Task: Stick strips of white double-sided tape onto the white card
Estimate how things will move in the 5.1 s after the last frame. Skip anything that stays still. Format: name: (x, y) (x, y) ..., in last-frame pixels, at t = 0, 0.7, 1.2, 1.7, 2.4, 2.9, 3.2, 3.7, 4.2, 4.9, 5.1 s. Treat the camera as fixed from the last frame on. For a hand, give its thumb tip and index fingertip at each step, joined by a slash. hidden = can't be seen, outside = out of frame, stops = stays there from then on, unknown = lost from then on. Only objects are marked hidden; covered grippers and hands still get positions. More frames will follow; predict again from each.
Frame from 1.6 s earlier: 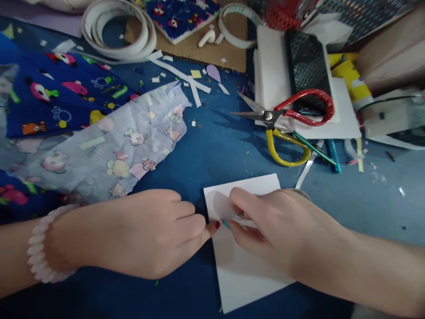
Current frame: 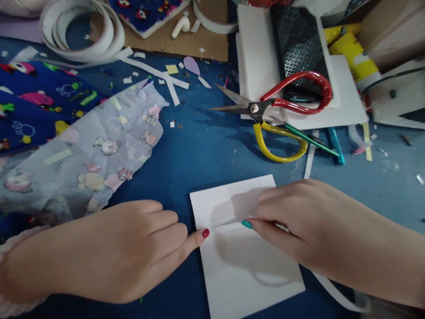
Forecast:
white card: (244, 248) (244, 248) (244, 248) (244, 248) (248, 251) (248, 252) (252, 253) (251, 258) stops
thin, nearly empty tape roll: (337, 282) (307, 271) (313, 271) (324, 261) hidden hidden hidden (401, 261) (403, 261) (403, 259) (400, 258)
left hand: (170, 255)/(195, 241) (171, 247)/(200, 238) (198, 245)/(222, 227) (227, 245)/(221, 234) (223, 236)/(243, 226) (225, 240)/(234, 227) (223, 245)/(232, 231) (229, 243)/(236, 228) (220, 242)/(227, 233) stops
right hand: (255, 214)/(276, 237) (257, 217)/(281, 241) (256, 211)/(274, 229) (277, 222)/(280, 218) (301, 232)/(298, 239) unknown

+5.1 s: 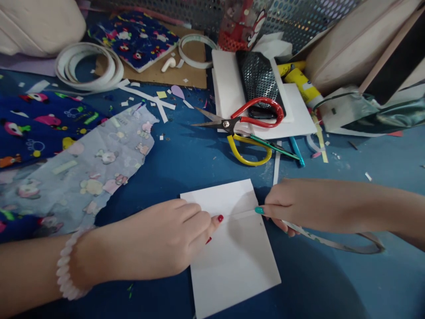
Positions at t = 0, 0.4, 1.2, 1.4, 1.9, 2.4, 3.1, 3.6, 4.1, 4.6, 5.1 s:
white card: (228, 245) (228, 245) (229, 249) (234, 252) (239, 249) (221, 230) (201, 211) (198, 197) (199, 187) stops
thin, nearly empty tape roll: (335, 234) (336, 235) (328, 225) (328, 232) (327, 232) (292, 216) (278, 245) (252, 252) stops
green craft knife: (273, 147) (273, 147) (273, 147) (273, 147) (273, 147) (273, 147) (273, 147) (273, 147) (270, 145) (265, 143) (252, 216)
left hand: (202, 232)/(212, 229) (203, 233)/(215, 226) (199, 229)/(228, 224) (203, 234)/(230, 225) (205, 208)/(220, 173) unknown
right hand: (264, 205)/(287, 233) (263, 203)/(287, 231) (275, 221)/(289, 236) (298, 227)/(288, 234) (325, 239)/(278, 223) (288, 247)/(282, 207) (267, 236)/(254, 219) (282, 171)/(267, 165) (275, 149)/(265, 144) (273, 152)/(266, 147) (256, 208)/(254, 209)

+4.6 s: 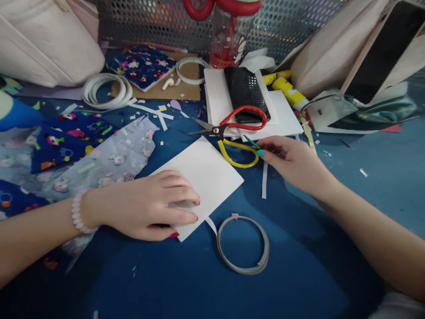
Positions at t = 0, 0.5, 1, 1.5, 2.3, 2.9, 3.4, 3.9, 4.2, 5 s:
thin, nearly empty tape roll: (243, 244) (243, 244) (243, 244) (243, 244) (243, 244) (243, 244) (241, 244) (241, 242) (244, 220) (253, 218)
green craft knife: (254, 144) (239, 208) (241, 198) (239, 195) (249, 205) (286, 179) stops
left hand: (178, 223)/(192, 223) (179, 225)/(194, 223) (177, 226)/(196, 223) (177, 226)/(194, 223) (177, 233)/(198, 222) (181, 241)/(197, 225) (179, 247)/(192, 217) (178, 240)/(185, 210) (173, 234)/(184, 204) (177, 221)/(188, 209)
right hand: (259, 152)/(254, 148) (241, 200)/(240, 202) (234, 198)/(237, 201) (235, 194)/(236, 201) (247, 192)/(248, 198) (265, 196)/(257, 193) (236, 273)/(230, 257) (238, 252)/(227, 247) (245, 249)/(230, 241) (254, 238)/(246, 247)

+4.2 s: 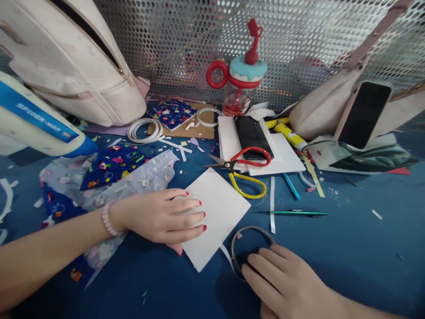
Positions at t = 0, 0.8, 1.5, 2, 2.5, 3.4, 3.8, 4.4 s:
white card: (208, 217) (215, 219) (216, 222) (213, 217) (194, 189) (193, 259) (193, 263) (193, 263)
thin, nearly empty tape roll: (254, 254) (264, 254) (280, 248) (309, 253) (301, 234) (282, 236) (274, 239) (286, 226)
left hand: (187, 258)/(197, 229) (191, 246)/(200, 235) (190, 237)/(203, 242) (187, 230)/(201, 229) (151, 168)/(173, 149) (191, 214)/(200, 200) (190, 208)/(198, 199) (188, 205)/(198, 198)
right hand: (255, 285)/(240, 276) (264, 273)/(257, 283) (265, 268)/(263, 278) (286, 275)/(286, 289) (286, 255)/(287, 266) (264, 252)/(271, 262) (257, 258)/(265, 265) (263, 240)/(270, 252)

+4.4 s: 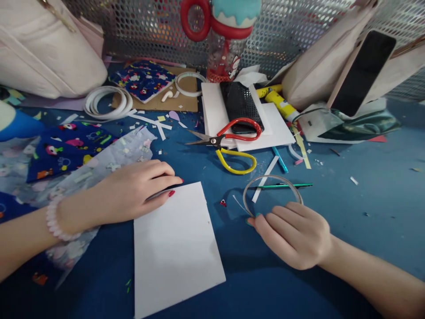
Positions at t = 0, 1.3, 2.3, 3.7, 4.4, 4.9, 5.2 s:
white card: (177, 247) (177, 255) (204, 291) outside outside outside outside
thin, nearly empty tape roll: (273, 200) (266, 206) (268, 208) (265, 204) (265, 210) (239, 293) (236, 290)
left hand: (168, 189)/(181, 181) (135, 281)/(174, 205) (148, 256)/(175, 213) (177, 256)/(192, 245) (177, 249)/(184, 231) (190, 304)/(193, 283) (187, 311)/(190, 298)
right hand: (250, 217)/(257, 228) (251, 219)/(256, 221) (251, 219)/(256, 220) (252, 215)/(255, 214) (253, 224)/(255, 222) outside/(234, 315) outside/(233, 314)

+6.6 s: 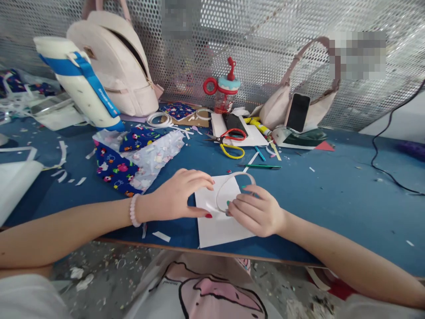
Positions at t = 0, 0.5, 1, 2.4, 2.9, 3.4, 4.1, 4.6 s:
thin, nearly empty tape roll: (236, 193) (235, 212) (287, 150) (274, 149) stops
thicker white tape roll: (159, 119) (159, 119) (159, 119) hidden (164, 118) (162, 96) (233, 183) (232, 184)
left hand: (212, 215)/(211, 193) (213, 233)/(208, 255) (199, 170)/(202, 185) (176, 134)/(177, 120) (167, 120)/(166, 112) (169, 105)/(169, 82) (209, 171)/(229, 156) (209, 183)/(216, 174)
right hand: (229, 209)/(229, 212) (220, 233)/(221, 231) (267, 158)/(258, 154) (249, 165)/(246, 153) (250, 165)/(247, 153) (251, 166)/(245, 152) (222, 201)/(215, 198) (226, 199)/(224, 201)

